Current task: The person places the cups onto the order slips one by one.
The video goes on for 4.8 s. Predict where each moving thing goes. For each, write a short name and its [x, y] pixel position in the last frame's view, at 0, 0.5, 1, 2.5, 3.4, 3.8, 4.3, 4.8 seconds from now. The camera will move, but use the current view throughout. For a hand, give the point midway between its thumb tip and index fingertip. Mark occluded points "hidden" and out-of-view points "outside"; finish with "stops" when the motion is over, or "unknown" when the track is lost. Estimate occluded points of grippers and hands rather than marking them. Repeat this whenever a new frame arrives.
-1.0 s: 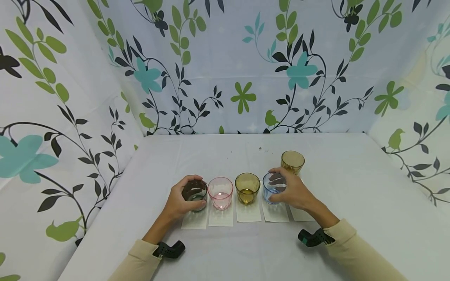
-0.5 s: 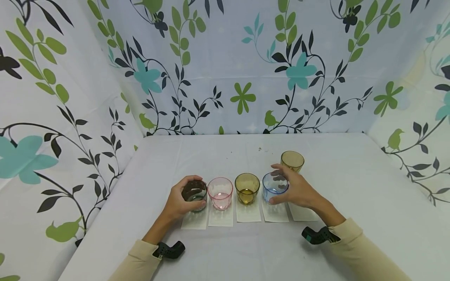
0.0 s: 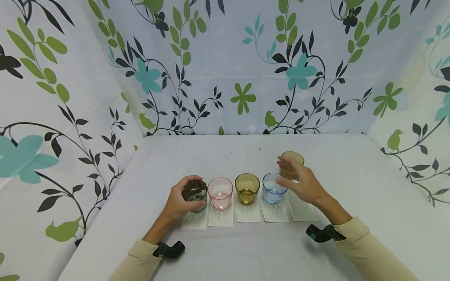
amber glass cup: [291, 164] [291, 164] [291, 164] [291, 164] [290, 164] [292, 163] [296, 161] [300, 168]
right hand: [273, 167] [282, 157] [287, 149] [283, 153] [281, 158] [282, 157] [286, 156] [289, 163]

